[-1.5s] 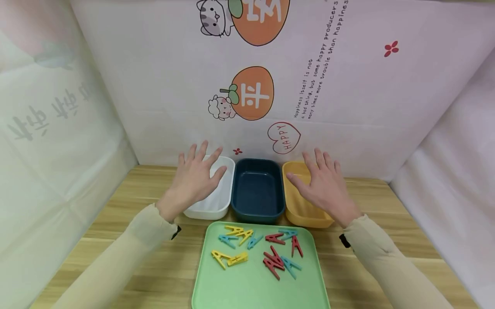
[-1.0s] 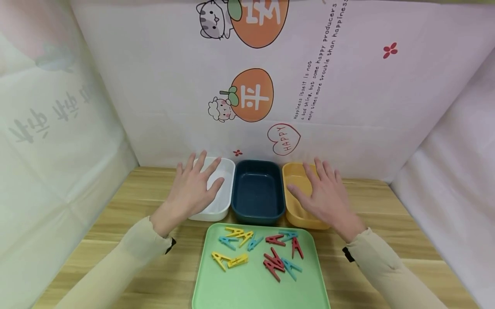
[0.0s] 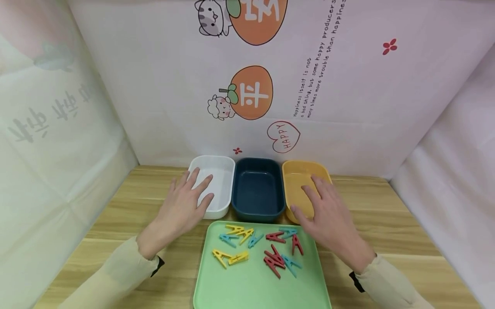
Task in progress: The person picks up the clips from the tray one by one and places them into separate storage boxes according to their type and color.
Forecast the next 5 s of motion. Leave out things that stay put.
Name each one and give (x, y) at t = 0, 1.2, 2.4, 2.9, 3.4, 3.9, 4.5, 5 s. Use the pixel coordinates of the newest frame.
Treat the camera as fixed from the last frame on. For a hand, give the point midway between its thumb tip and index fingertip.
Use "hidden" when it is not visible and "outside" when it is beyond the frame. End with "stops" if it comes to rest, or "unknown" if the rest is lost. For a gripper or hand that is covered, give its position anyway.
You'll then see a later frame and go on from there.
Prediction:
left hand: (217, 186) (191, 200) (187, 201) (186, 202) stops
right hand: (303, 198) (297, 234) (296, 267) (299, 273) (298, 272) (305, 269) stops

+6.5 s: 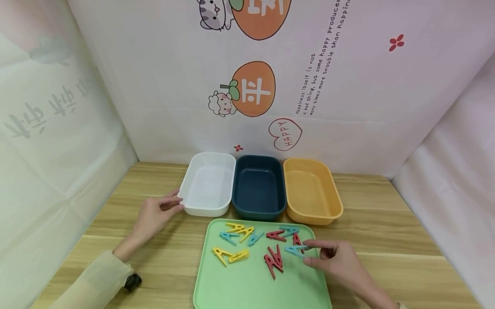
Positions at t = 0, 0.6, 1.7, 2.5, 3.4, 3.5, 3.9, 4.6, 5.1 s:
light blue plastic clip: (295, 250) (289, 232) (264, 198) (241, 180) (221, 175) (219, 174) (211, 174) (206, 176) (203, 178)
right hand: (307, 251) (300, 234) (276, 200) (251, 182) (231, 175) (229, 175) (220, 174) (215, 175) (211, 178)

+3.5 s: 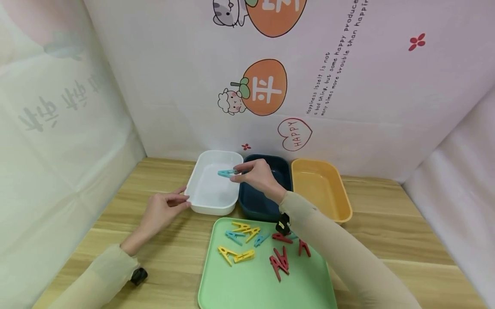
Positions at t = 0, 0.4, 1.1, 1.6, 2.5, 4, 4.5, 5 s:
light blue plastic clip: (227, 173) (218, 172) (213, 174) (210, 176) (216, 190) stops
right hand: (237, 174) (228, 173) (222, 174) (219, 176) (221, 177) (268, 229) (289, 242) (302, 251)

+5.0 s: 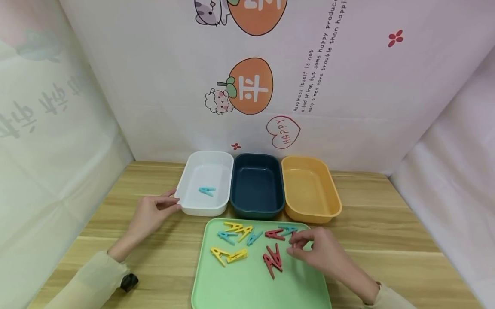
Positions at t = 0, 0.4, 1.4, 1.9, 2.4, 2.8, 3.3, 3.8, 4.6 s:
red plastic clip: (295, 241) (295, 241) (295, 241) (295, 240) (292, 245) (291, 249) stops
right hand: (292, 248) (297, 254) (300, 250) (297, 247) (300, 250) (301, 253) stops

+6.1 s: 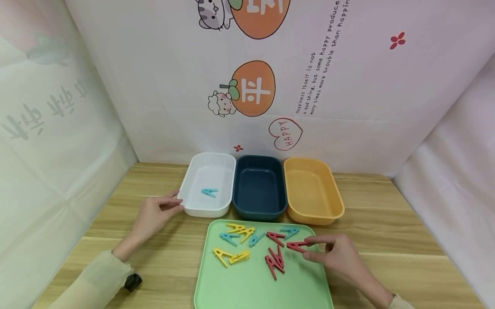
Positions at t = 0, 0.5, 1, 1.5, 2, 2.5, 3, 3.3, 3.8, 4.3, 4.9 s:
red plastic clip: (297, 246) (295, 237) (291, 224) (288, 208) (280, 193) (269, 182) (262, 179) (259, 179) (255, 180) (254, 182) (255, 192)
right hand: (308, 249) (308, 241) (302, 225) (299, 210) (291, 195) (281, 183) (271, 181) (268, 180) (264, 182) (262, 184) (261, 186)

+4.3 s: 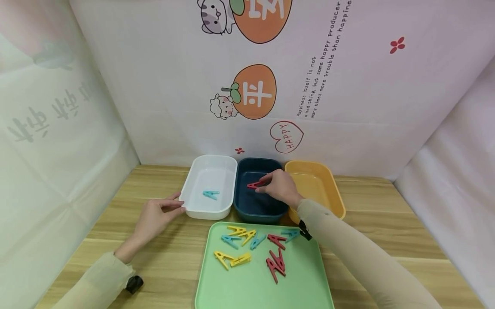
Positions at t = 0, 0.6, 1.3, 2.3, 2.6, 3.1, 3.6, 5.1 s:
red plastic clip: (255, 185) (256, 194) stops
right hand: (263, 186) (262, 188) (267, 188) (277, 217) (281, 223) (286, 235) (288, 244) (286, 265)

